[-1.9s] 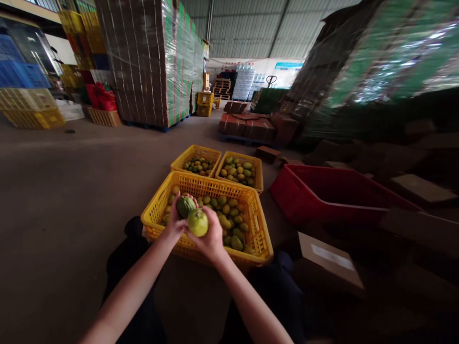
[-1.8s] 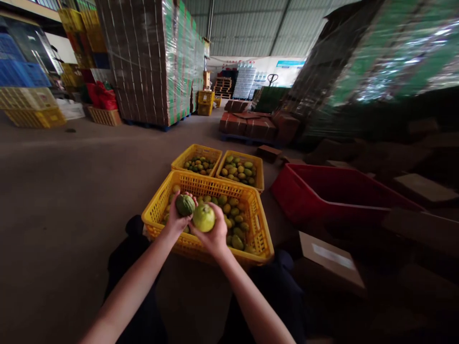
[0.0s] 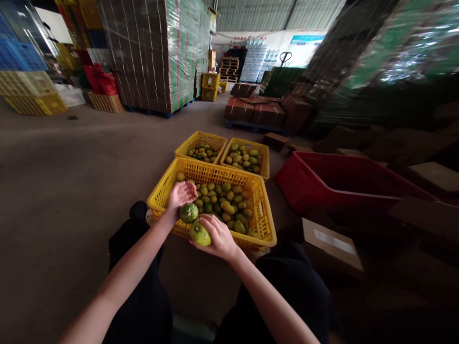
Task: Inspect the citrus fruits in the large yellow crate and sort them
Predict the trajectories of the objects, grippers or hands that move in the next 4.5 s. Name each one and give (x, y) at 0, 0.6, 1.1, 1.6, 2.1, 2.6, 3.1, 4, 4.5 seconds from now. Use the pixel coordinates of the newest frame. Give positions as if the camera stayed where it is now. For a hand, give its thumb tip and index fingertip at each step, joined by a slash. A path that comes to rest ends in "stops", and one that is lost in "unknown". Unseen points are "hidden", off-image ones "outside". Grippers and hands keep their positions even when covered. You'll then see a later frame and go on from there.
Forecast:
large yellow-green citrus fruit: (200, 234) (224, 202) (225, 196) (218, 198) (216, 196) (234, 204) (263, 214) (231, 203) hidden
small dark green citrus fruit: (189, 212) (205, 202) (200, 193) (195, 192) (194, 192) (203, 212) (199, 189) hidden hidden
left hand: (187, 181)/(189, 185) (198, 192)/(202, 193) (196, 182)/(204, 182) (192, 185)/(196, 178) (189, 183)/(195, 177) (202, 207)/(208, 210) (190, 174)/(200, 179) (170, 231)/(175, 236) (174, 232)/(178, 237)
right hand: (192, 244)/(193, 220) (215, 197)/(223, 199) (235, 184)/(223, 186) (225, 187)/(218, 187) (226, 187)/(217, 187) (241, 192)/(233, 193) (268, 202)/(261, 202) (245, 190)/(240, 190) (259, 200)/(257, 196)

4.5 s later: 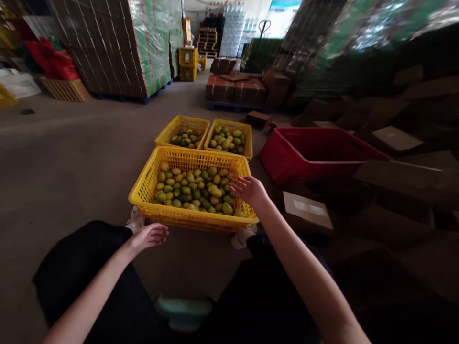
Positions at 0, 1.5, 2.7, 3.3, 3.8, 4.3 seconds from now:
oblong yellowish citrus fruit: hidden (219, 177) (282, 201) (211, 184) (201, 189) hidden
ridged green and yellow citrus fruit: hidden hidden hidden (164, 162) (173, 192) (172, 193)
left hand: (160, 225)/(165, 229) (182, 208)/(179, 213) (184, 193)/(183, 190) (153, 148)/(165, 150) (165, 182)/(172, 181) (167, 184)/(174, 182)
right hand: (242, 180)/(240, 177) (217, 176)/(221, 176) (280, 189)/(271, 187) (208, 173)/(210, 176) (202, 175)/(197, 185) unknown

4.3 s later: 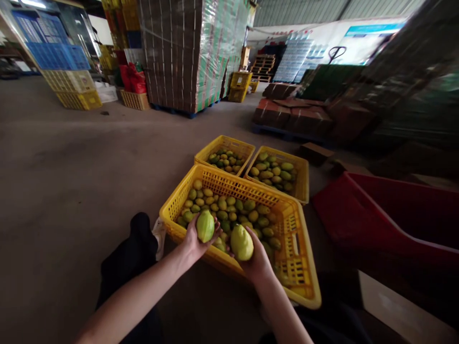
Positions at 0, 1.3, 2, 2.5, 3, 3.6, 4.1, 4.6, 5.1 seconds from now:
oblong yellowish citrus fruit: hidden (234, 239) (237, 236) (246, 235) (262, 239) (260, 231) (248, 231) (237, 231) (226, 232)
ridged green and yellow citrus fruit: (205, 226) (214, 233) (212, 229) (211, 221) (233, 227) (232, 222) (236, 232) (240, 245) (250, 243)
left hand: (202, 214)/(210, 214) (213, 217)/(218, 222) (209, 217)/(216, 223) (208, 209)/(217, 218) (235, 245)/(226, 215) (224, 219)/(224, 220) (236, 230)/(233, 229) (239, 239)/(243, 229) (236, 255)/(236, 230)

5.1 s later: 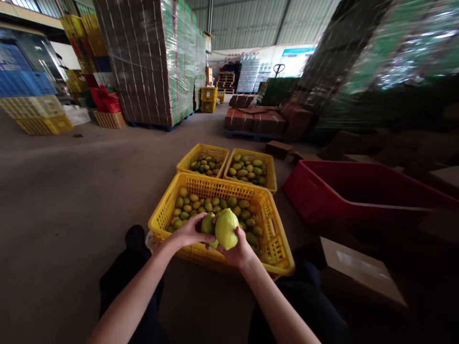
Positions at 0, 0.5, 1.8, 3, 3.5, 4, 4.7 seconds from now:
oblong yellowish citrus fruit: (208, 225) (202, 213) (196, 214) (190, 220) (186, 215) (201, 218) (192, 213)
ridged green and yellow citrus fruit: (227, 228) (226, 212) (217, 217) (208, 225) (219, 223) (230, 217) (228, 214)
left hand: (217, 241)/(217, 222) (211, 225)/(203, 205) (189, 211)/(192, 205) (190, 207)/(200, 214) (182, 205)/(191, 196) (199, 201)/(205, 201) (188, 204)/(196, 195)
right hand: (234, 226)/(216, 221) (222, 213)/(218, 206) (225, 217)/(217, 214) (207, 221)/(202, 218) (221, 208)/(211, 209) (233, 201)/(223, 202) (232, 206)/(226, 198)

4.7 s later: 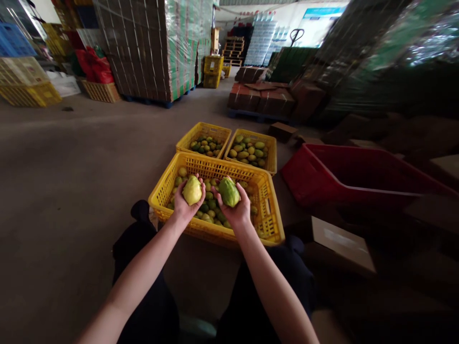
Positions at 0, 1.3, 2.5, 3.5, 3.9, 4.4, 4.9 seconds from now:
oblong yellowish citrus fruit: (192, 190) (201, 193) (201, 196) (197, 206) (210, 208) (210, 203) (201, 193)
ridged green and yellow citrus fruit: (229, 192) (231, 199) (227, 207) (238, 211) (238, 220) (237, 207) (236, 207)
left hand: (189, 181)/(197, 173) (196, 181)/(203, 169) (196, 185)/(204, 174) (195, 195)/(204, 187) (202, 199)/(213, 196) (213, 213)/(212, 192) (198, 185)/(212, 182)
right hand: (234, 184)/(228, 177) (239, 185)/(236, 186) (231, 196)/(224, 192) (243, 200)/(238, 195) (240, 208)/(234, 205) (230, 216)/(239, 198) (241, 202)/(234, 197)

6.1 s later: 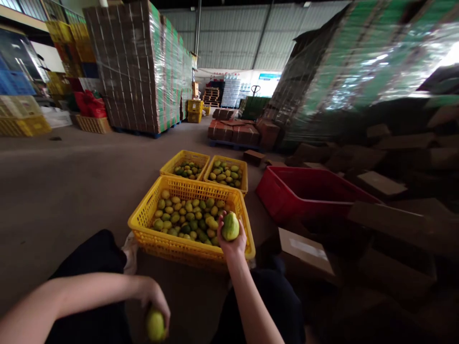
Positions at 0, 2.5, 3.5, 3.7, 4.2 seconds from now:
smooth yellow citrus fruit: hidden hidden (212, 207) (217, 206) (235, 237)
left hand: (161, 262)/(169, 269) (126, 256)/(133, 261) (148, 245)/(151, 250) (152, 245)/(155, 249) (190, 228)/(189, 226)
right hand: (234, 218)/(233, 214) (219, 216)/(220, 216) (210, 203)/(208, 203) (219, 200)/(212, 200) (234, 224)/(235, 228)

